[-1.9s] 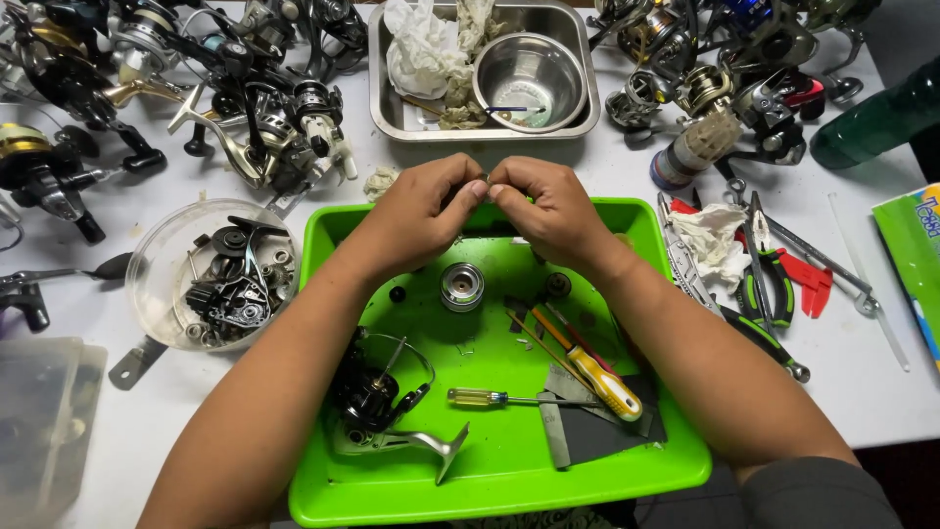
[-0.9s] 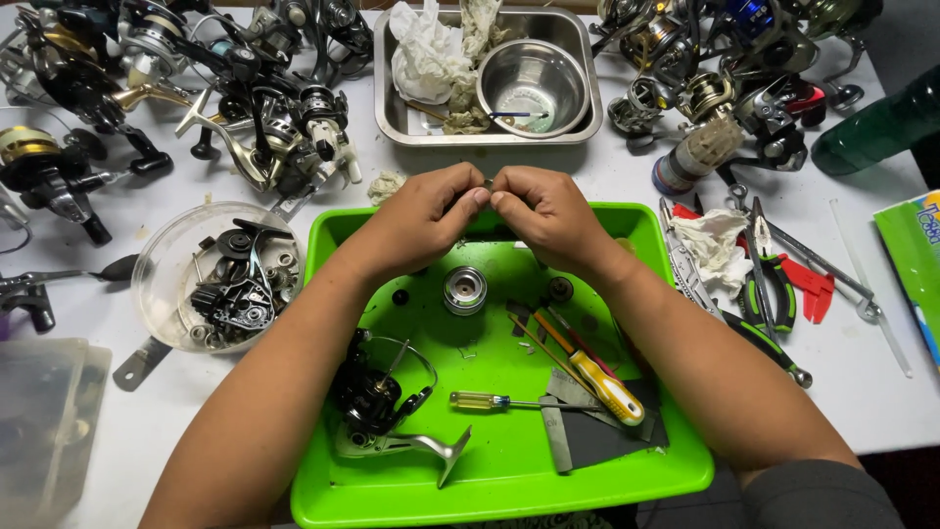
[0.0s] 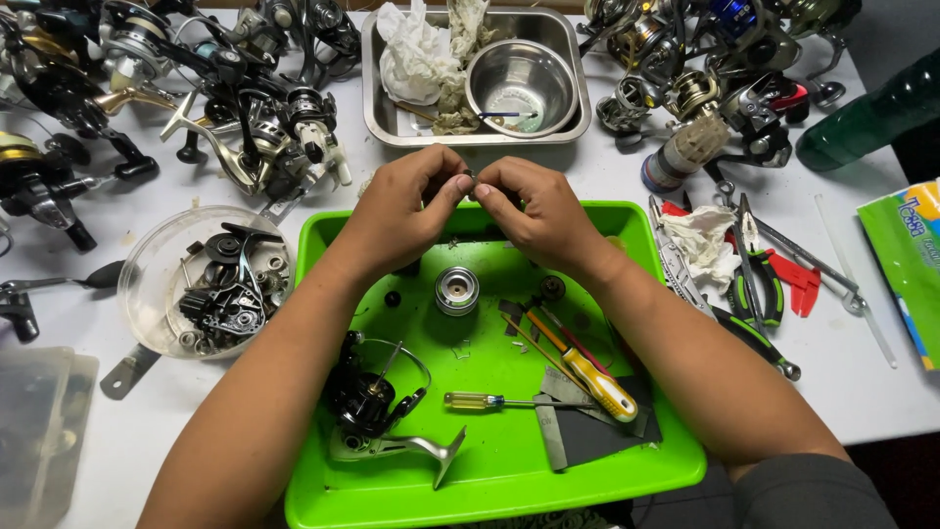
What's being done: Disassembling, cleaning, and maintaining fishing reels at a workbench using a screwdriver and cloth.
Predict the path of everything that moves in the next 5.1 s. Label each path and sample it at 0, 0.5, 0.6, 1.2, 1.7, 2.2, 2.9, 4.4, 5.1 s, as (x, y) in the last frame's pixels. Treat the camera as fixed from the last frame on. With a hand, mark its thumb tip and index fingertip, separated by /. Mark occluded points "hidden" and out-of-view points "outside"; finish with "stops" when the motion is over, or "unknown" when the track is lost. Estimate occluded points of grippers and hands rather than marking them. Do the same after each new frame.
left hand: (462, 178)/(466, 182) (472, 195)/(476, 200) (468, 190)/(472, 201) (468, 194)/(470, 198) (463, 184)/(468, 192) (478, 187)/(476, 205) (469, 186)/(469, 198) (474, 190)/(478, 197) (473, 188)/(476, 192)
right hand: (482, 182)/(471, 196) (489, 189)/(487, 209) (482, 197)/(484, 218) (486, 189)/(479, 208) (484, 187)/(471, 204) (499, 184)/(495, 208) stops

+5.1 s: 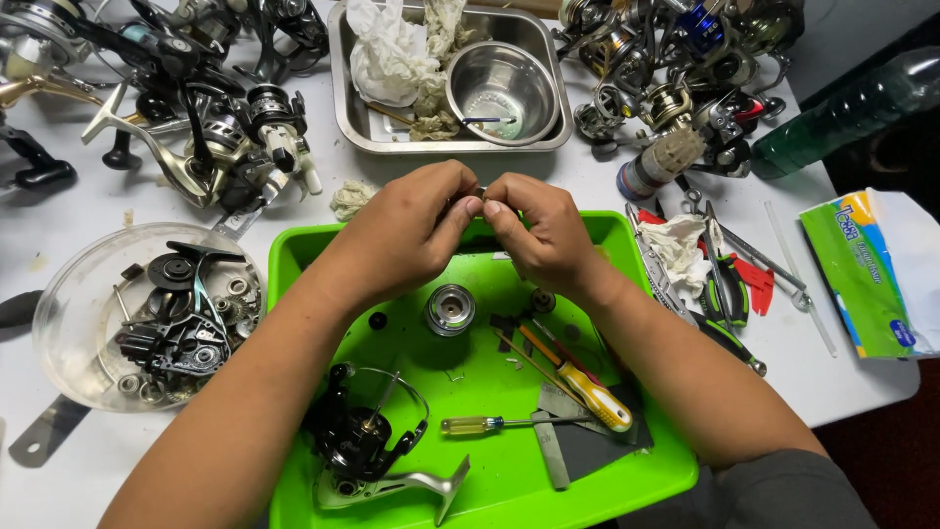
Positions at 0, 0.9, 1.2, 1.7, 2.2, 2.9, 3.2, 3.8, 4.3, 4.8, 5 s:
left hand: (470, 203)/(471, 206) (472, 205)/(469, 213) (470, 201)/(465, 212) (471, 204)/(468, 219) (475, 204)/(471, 214) (472, 203)/(470, 211) (467, 200)/(467, 214) (471, 204)/(471, 210) (469, 207)/(471, 206) (461, 187)/(464, 185) (460, 188)/(465, 182)
right hand: (491, 198)/(483, 221) (494, 196)/(487, 222) (490, 201)/(483, 220) (498, 203)/(492, 226) (499, 199)/(494, 225) (497, 195)/(492, 220) (494, 201)/(489, 228) (497, 198)/(492, 224) (489, 201)/(484, 223) (477, 195)/(470, 189) (477, 197)/(470, 191)

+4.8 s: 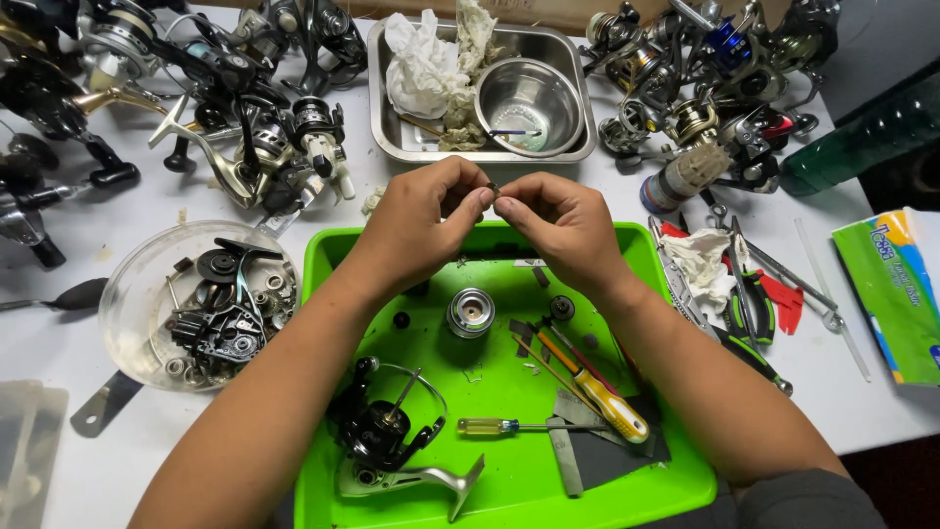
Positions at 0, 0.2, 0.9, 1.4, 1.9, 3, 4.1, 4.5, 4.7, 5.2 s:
small thin metal ring: (495, 193) (494, 193) (495, 206) (518, 181) (490, 200) (492, 196) (490, 183) (488, 192) stops
left hand: (484, 194)/(488, 192) (484, 195)/(489, 189) (488, 206)/(489, 187) (473, 196)/(482, 185) (483, 209)/(483, 178) (484, 201)/(488, 192) (481, 189)/(487, 201) (480, 197)/(486, 216) stops
right hand: (500, 202)/(493, 196) (500, 204)/(493, 198) (500, 199)/(494, 195) (532, 170)/(529, 164) (494, 203)/(495, 190) (500, 192)/(493, 199) (505, 189)/(497, 212) (503, 193)/(491, 214) stops

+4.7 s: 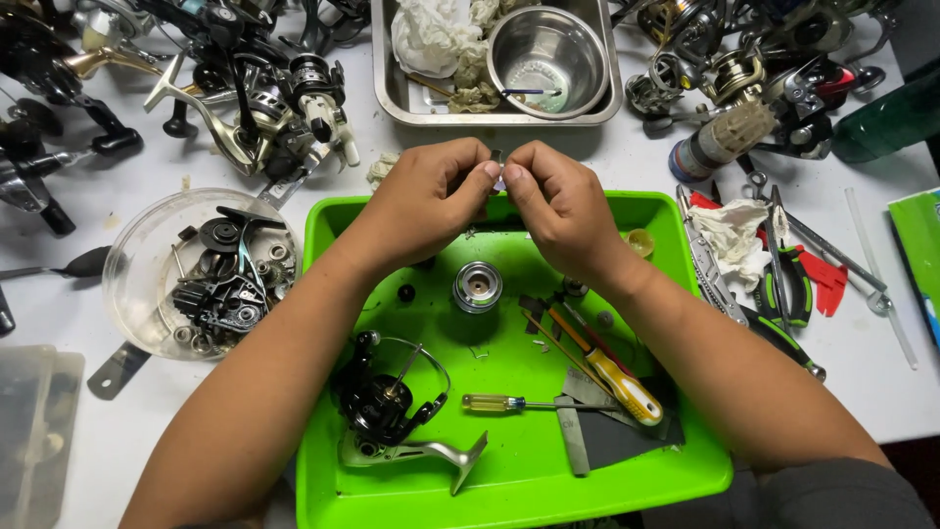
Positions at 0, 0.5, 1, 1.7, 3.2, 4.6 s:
right hand: (515, 160)/(505, 185) (514, 167)/(505, 188) (514, 171)/(513, 193) (519, 172)/(511, 191) (516, 182)/(515, 207) (518, 168)/(512, 189)

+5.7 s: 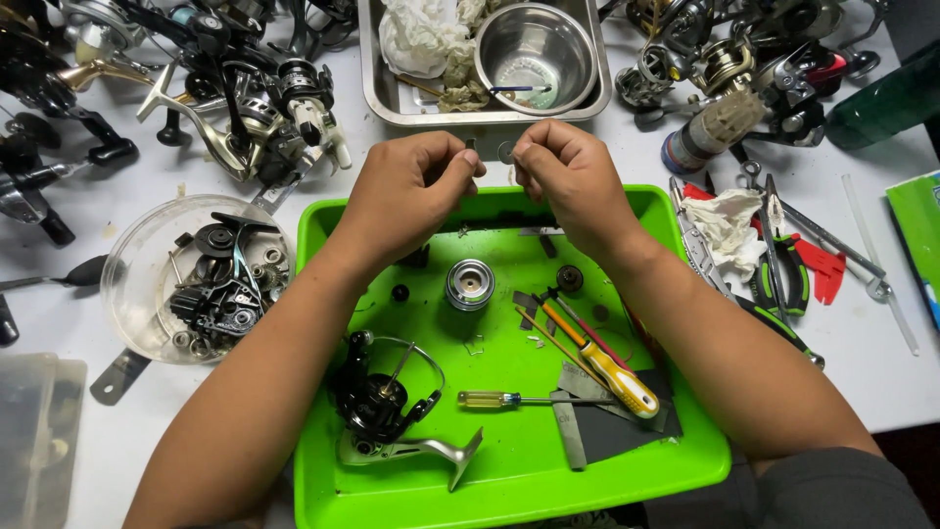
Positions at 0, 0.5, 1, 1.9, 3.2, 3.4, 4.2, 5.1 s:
small thin metal ring: (505, 150) (506, 156) (497, 165) (494, 165) (490, 154) (491, 154) (488, 161) (490, 166)
small dark piece of sandpaper: (470, 144) (483, 153) (491, 162) (488, 164) (485, 155) stops
left hand: (469, 154)/(478, 176) (474, 166)/(480, 167) (482, 176)/(484, 179) (484, 177)/(486, 187) (481, 166)/(485, 178) stops
right hand: (520, 150)/(515, 163) (516, 151)/(513, 159) (502, 171)/(500, 178) (503, 168)/(496, 180) (500, 156)/(492, 152) (503, 156)/(500, 145) (497, 169)/(489, 170) (494, 172)/(489, 186)

